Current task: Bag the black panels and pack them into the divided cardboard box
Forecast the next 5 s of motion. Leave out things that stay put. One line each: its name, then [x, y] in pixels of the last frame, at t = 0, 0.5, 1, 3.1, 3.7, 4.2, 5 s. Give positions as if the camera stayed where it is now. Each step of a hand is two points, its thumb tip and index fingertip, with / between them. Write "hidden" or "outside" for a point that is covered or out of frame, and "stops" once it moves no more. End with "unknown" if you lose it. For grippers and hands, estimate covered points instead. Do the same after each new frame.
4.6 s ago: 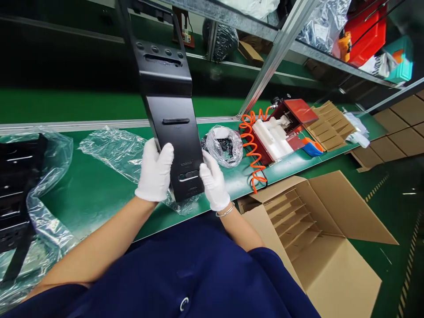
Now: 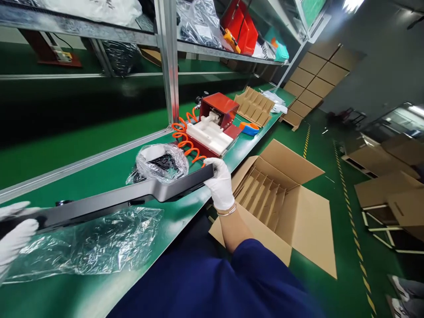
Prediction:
black panel: [126, 196] [145, 191] [144, 202] [174, 187] [202, 208] [179, 209] [93, 218]
clear plastic bag: [89, 243] [89, 243] [89, 243] [89, 243] [8, 247] [33, 242] [37, 231]
right hand: [203, 178]/[204, 162] [212, 166]/[219, 159] [210, 172]/[218, 157] [238, 176]/[242, 178] [248, 193]/[246, 182] [221, 199]/[226, 202] [153, 217]/[166, 194]

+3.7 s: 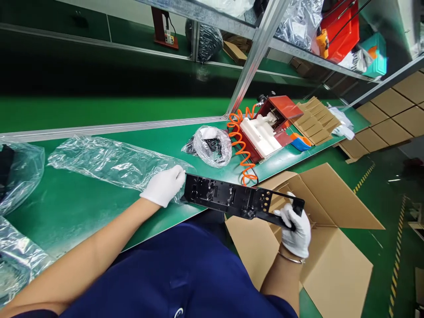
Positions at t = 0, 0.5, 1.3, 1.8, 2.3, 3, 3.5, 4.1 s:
black panel: [238, 200] [219, 191] [162, 168] [137, 159] [154, 167] stops
clear plastic bag: [116, 163] [128, 166] [133, 161] [135, 158] [156, 169] [158, 176] stops
left hand: [183, 172]/[180, 180] [194, 176]/[191, 181] [190, 174]/[189, 176] [194, 179]/[193, 180] [206, 205]/[207, 210] [128, 165]/[133, 157] [132, 176]/[141, 167] [132, 196]/[143, 189]
right hand: [290, 209]/[289, 196] [258, 201]/[261, 206] [200, 188]/[211, 173] [195, 178]/[196, 168] [205, 184]/[203, 183] [195, 195]/[198, 198] [198, 192]/[203, 196] [220, 176]/[219, 177]

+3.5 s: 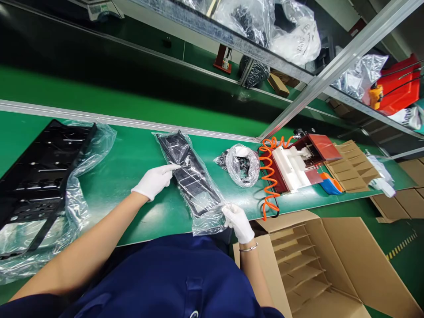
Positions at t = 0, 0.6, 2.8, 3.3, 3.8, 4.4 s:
black panel: [189, 172] [188, 173] [327, 309] hidden hidden hidden
clear plastic bag: [191, 181] [191, 181] [322, 308] hidden hidden hidden
black panel: [41, 181] [41, 181] [41, 181] [41, 181] [36, 186] [179, 165]
clear plastic bag: [73, 194] [73, 194] [73, 194] [73, 194] [77, 198] [151, 173]
left hand: [172, 174]/[179, 167] [166, 192]/[175, 188] unknown
right hand: [222, 207]/[224, 213] [246, 198]/[244, 198] [325, 308]/[322, 310] unknown

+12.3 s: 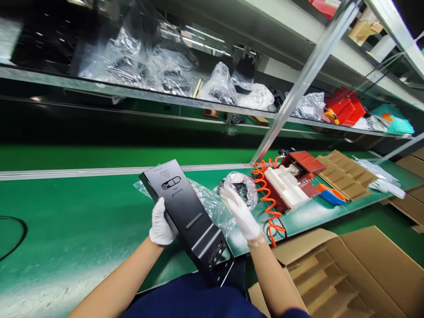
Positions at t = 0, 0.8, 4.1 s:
black panel: [236, 229] [321, 231] [300, 194]
clear plastic bag: [205, 203] [205, 203] [215, 196]
right hand: [226, 203]/[222, 189] [373, 288]/[376, 279] [237, 222]/[234, 215]

